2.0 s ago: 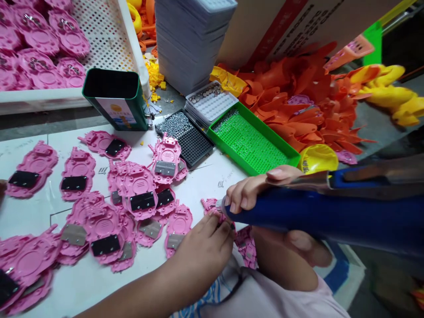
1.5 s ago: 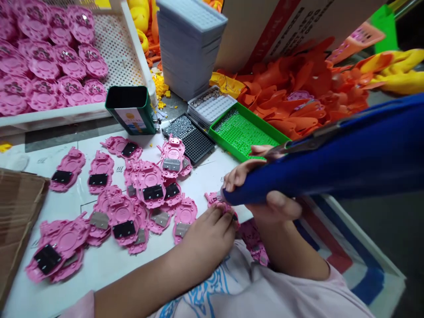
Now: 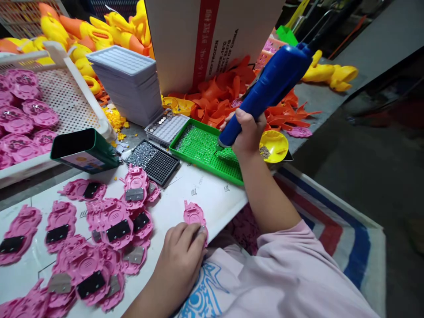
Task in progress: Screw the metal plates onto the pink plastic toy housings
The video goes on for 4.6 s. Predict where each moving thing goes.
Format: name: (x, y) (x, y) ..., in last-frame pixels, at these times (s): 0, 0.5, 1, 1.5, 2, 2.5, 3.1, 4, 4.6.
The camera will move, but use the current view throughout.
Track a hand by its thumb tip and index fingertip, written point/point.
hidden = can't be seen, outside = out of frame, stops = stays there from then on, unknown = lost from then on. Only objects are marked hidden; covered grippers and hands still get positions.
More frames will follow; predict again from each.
blue electric screwdriver: (265, 93) (267, 93) (269, 93) (253, 147) (244, 159) (223, 186) (271, 81) (269, 82) (231, 167)
right hand: (238, 108)/(240, 113) (236, 112)/(237, 116) (239, 111)/(239, 117) (256, 166)/(234, 150) (230, 188)/(212, 166) (212, 219)/(196, 179) (242, 106)/(241, 110) (245, 105)/(239, 113) (236, 193)/(211, 163)

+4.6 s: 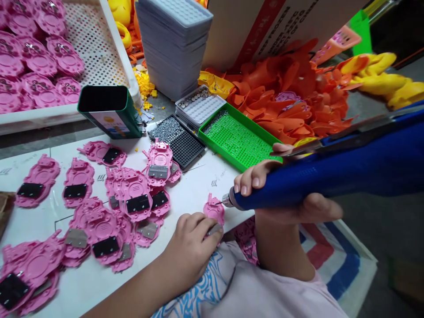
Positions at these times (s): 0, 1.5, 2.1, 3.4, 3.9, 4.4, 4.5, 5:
blue electric screwdriver: (328, 168) (351, 207) outside (398, 69) (351, 78) (347, 78) (349, 79) (378, 117)
pink housing with silver plate: (159, 164) (159, 164) (156, 162) (208, 198) stops
left hand: (213, 241)/(223, 231) (217, 244)/(223, 233) (170, 186)/(173, 163) (209, 224)/(221, 209) stops
right hand: (323, 201)/(287, 156) (342, 229)/(305, 183) (390, 122)/(366, 116) (331, 95)/(314, 101) (307, 95)/(295, 104) (304, 96)/(291, 105) (307, 96)/(293, 105) (342, 140)/(305, 129)

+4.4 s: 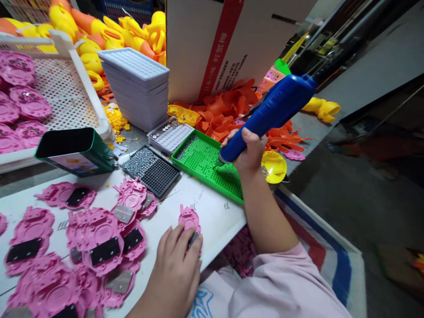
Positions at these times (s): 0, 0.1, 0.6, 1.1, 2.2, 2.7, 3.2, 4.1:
blue electric screwdriver: (267, 117) (269, 117) (279, 152) (258, 167) (284, 118) (264, 112) (263, 114) hidden
right hand: (244, 130)/(239, 135) (246, 129)/(240, 134) (263, 170)/(243, 159) (238, 196)/(222, 180) (251, 140)/(240, 136) (240, 131)/(236, 133) (237, 132)/(235, 136) unknown

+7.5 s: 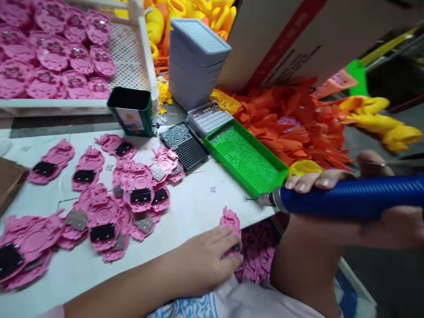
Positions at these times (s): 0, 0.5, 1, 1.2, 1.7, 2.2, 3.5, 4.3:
blue electric screwdriver: (348, 197) (346, 114) (343, 113) (343, 110) (329, 174) (300, 177) (369, 116) (359, 109)
pink housing with black plate: (139, 187) (143, 183) (149, 185) (198, 209) (211, 214) stops
left hand: (231, 264)/(238, 253) (157, 210)/(163, 192) (161, 215)/(172, 197) (197, 237)/(208, 224) (211, 238)/(220, 229) (209, 240)/(220, 231) (212, 237)/(221, 227) (214, 237)/(221, 228)
right hand: (406, 205)/(368, 157) (308, 121)/(300, 128) (302, 123)/(294, 126) (310, 124)/(298, 128) (347, 184)/(313, 174) (295, 193)/(278, 168) (333, 127)/(327, 109) (309, 130)/(292, 128)

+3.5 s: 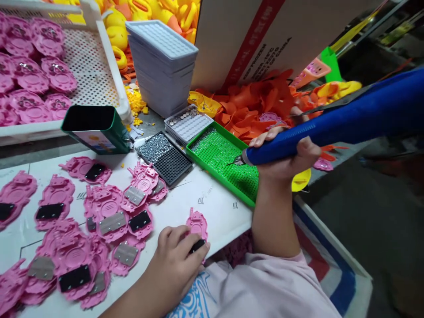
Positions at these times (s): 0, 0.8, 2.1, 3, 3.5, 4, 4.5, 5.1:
blue electric screwdriver: (335, 124) (324, 116) (279, 202) (246, 227) (326, 221) (323, 125) (315, 123) (319, 121)
pink housing with black plate: (197, 232) (197, 232) (196, 235) (195, 235) (216, 288) hidden hidden hidden
pink housing with silver plate: (140, 186) (140, 186) (140, 186) (140, 186) (140, 186) (142, 185) (204, 230) (207, 230)
left hand: (201, 259)/(209, 247) (203, 258)/(209, 247) (200, 262)/(208, 249) (202, 263)/(209, 250) (200, 272)/(210, 251) (147, 205)/(141, 192) (202, 244)/(202, 230) (205, 256)/(205, 233)
right hand: (302, 136)/(295, 116) (280, 139)/(265, 136) (263, 230)/(237, 186) (231, 262)/(207, 203) (366, 231)/(333, 184) (283, 137)/(274, 142) (272, 139)/(262, 145) (275, 138)/(264, 143)

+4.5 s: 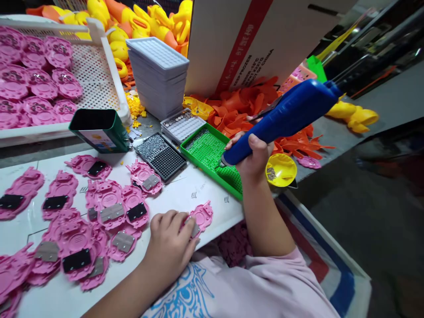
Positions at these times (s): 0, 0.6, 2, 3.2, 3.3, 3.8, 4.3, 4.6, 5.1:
blue electric screwdriver: (282, 120) (285, 118) (250, 190) (273, 116) (274, 117) (273, 116) (269, 162) (258, 174) (253, 175)
left hand: (194, 232)/(194, 220) (196, 244)/(198, 224) (202, 249)/(196, 228) (198, 245)/(195, 227) (197, 244)/(195, 227) (199, 247)/(195, 228) stops
right hand: (250, 135)/(243, 141) (252, 134)/(246, 139) (235, 211)/(222, 179) (246, 131)/(243, 134) (247, 132)/(243, 133) (248, 132)/(243, 131) (261, 177)/(241, 161) (240, 197)/(224, 175) (239, 197)/(222, 178)

